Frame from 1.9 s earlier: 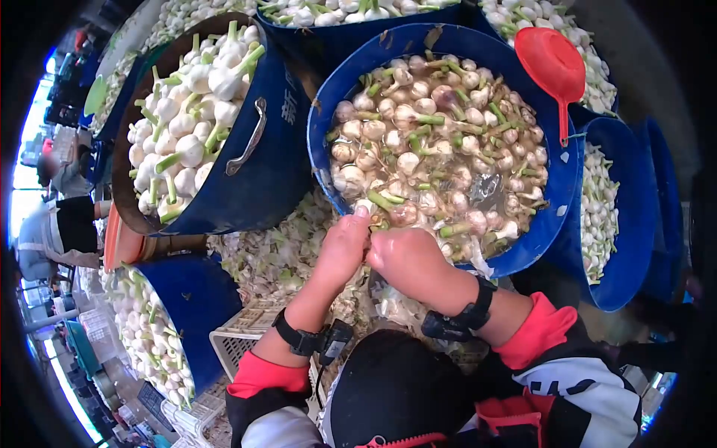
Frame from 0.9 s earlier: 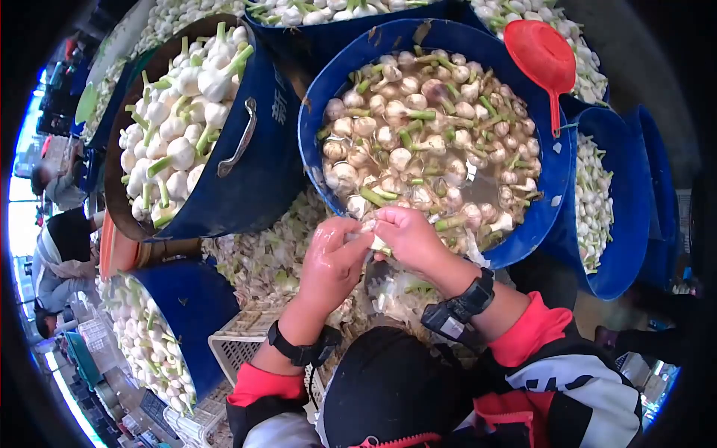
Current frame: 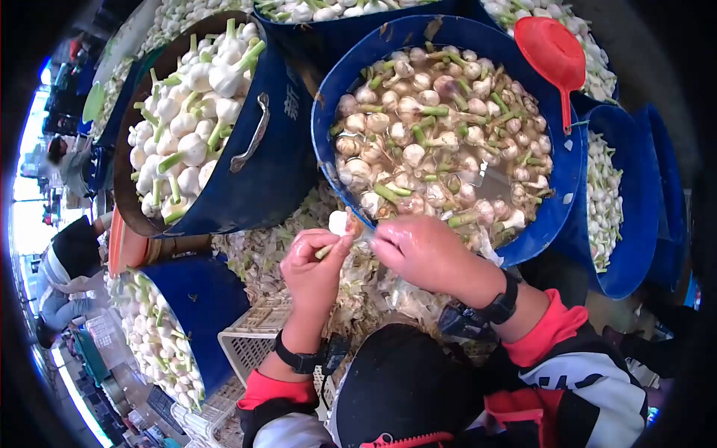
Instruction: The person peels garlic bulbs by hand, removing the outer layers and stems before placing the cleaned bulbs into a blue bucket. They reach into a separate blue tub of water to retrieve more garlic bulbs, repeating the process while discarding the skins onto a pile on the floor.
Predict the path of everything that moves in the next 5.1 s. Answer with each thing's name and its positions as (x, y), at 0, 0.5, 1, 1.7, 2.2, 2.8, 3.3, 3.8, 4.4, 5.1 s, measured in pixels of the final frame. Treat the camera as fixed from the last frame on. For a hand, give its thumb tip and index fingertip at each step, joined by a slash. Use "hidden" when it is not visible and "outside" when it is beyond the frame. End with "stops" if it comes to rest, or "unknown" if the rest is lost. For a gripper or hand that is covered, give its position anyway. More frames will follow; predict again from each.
small garlic bulb with thin stem: (342, 224) (356, 235) (356, 249) (317, 237) hidden hidden hidden hidden hidden hidden
white garlic bulb with green stem: hidden hidden hidden hidden hidden (348, 224) (355, 236) (356, 227) (214, 199) (204, 125)
left hand: (345, 240)/(337, 239) (332, 237)/(322, 245) (326, 240)/(313, 249) (299, 240)/(297, 246) (302, 229)/(313, 221) (333, 207)/(348, 202) (353, 231)/(357, 219) (339, 245)/(341, 225) (186, 236)/(215, 207) (351, 217)/(363, 214)
right hand: (379, 251)/(389, 244) (398, 213)/(406, 220) (366, 212)/(371, 235) (419, 167)/(410, 166) (493, 126)/(453, 128) (368, 216)/(361, 191) (369, 239)/(368, 247) (373, 227)/(358, 230) (416, 210)/(413, 209) (377, 259)/(385, 259)

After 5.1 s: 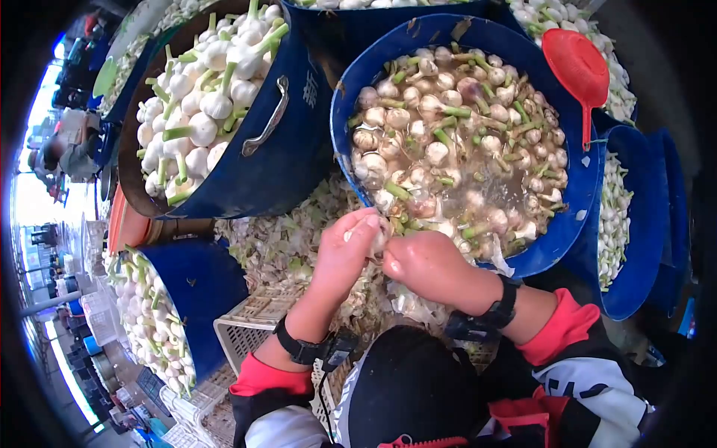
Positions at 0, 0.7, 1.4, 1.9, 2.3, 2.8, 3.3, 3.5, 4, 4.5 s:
garlic bulb with thick green stem: (373, 234) (368, 248) (312, 212) (316, 230) (305, 238) hidden hidden hidden hidden hidden
garlic bulb with pale stem: hidden hidden hidden hidden hidden hidden (375, 235) (375, 224) (330, 201) (445, 216)
left hand: (368, 214)/(380, 212) (369, 262)/(371, 222) (291, 218)/(295, 215) (288, 220)/(296, 230) (282, 225)/(301, 224) (314, 196)/(326, 188) (369, 214)/(384, 224) (372, 229)/(378, 205) (308, 206)/(323, 204) (299, 218)/(339, 197)
right hand: (391, 260)/(399, 261) (391, 226)/(390, 236) (399, 289)/(406, 276) (403, 293)/(391, 284) (371, 272)/(360, 239) (475, 182)/(476, 185) (390, 238)/(395, 244) (394, 224)/(395, 231) (437, 227)/(420, 227) (460, 165)/(409, 184)

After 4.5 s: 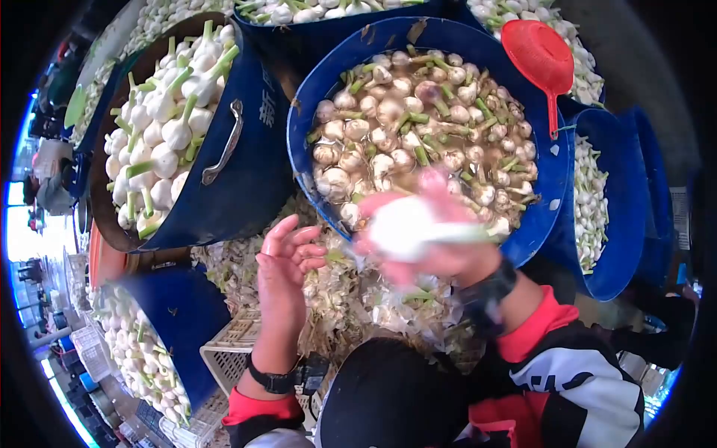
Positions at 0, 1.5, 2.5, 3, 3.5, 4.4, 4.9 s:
white garlic bulb with green stem: hidden (335, 247) (289, 235) (322, 253) (312, 261) (372, 252) hidden
left hand: (256, 246)/(297, 219) (330, 244)/(334, 218) (273, 237)/(268, 243) (308, 251)/(294, 260) (290, 247)/(284, 259) (263, 241)/(300, 244) (331, 223)/(339, 219)
right hand: (414, 175)/(363, 200) (353, 242)/(359, 258) (381, 313)/(375, 299) (353, 269)/(354, 264) (346, 276)/(346, 271) (378, 209)/(344, 225) (455, 189)/(449, 173)

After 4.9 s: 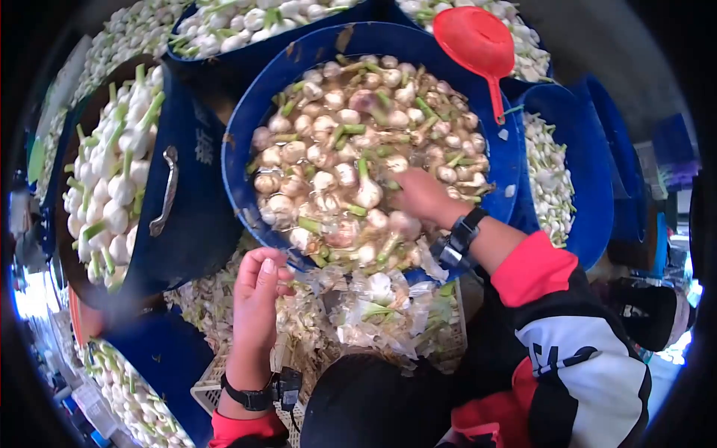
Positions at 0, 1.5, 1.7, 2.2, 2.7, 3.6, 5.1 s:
white garlic bulb with green stem: hidden (279, 280) (233, 273) (265, 309) (216, 289) hidden hidden
large white garlic bulb: hidden hidden hidden hidden hidden (272, 291) (248, 302)
left hand: (268, 261)/(277, 254) (265, 293)/(268, 279) (210, 280)/(223, 279) (237, 286)/(238, 302) (187, 296)/(199, 288) (274, 280)/(276, 266) (231, 287)/(247, 287)
right hand: (399, 196)/(391, 181) (298, 269)/(294, 279) (331, 330)/(331, 324) (278, 302)/(274, 291) (296, 278)/(303, 276) (301, 299)/(309, 294) (269, 303)/(248, 290)

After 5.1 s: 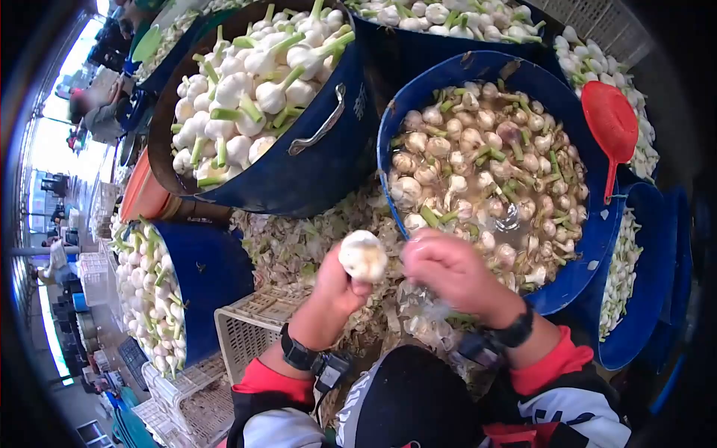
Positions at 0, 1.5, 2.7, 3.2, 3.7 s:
large garlic bulb with green stem: hidden hidden (396, 260) (335, 236) (334, 246)
left hand: (352, 235)/(370, 242) (286, 197)/(313, 191) (394, 272)/(399, 235) (316, 229)/(333, 228) (309, 235)/(326, 236)
right hand: (413, 264)/(399, 244) (511, 208)/(516, 199) (414, 240)/(407, 248) (532, 224)/(497, 206) (422, 206)/(426, 239)

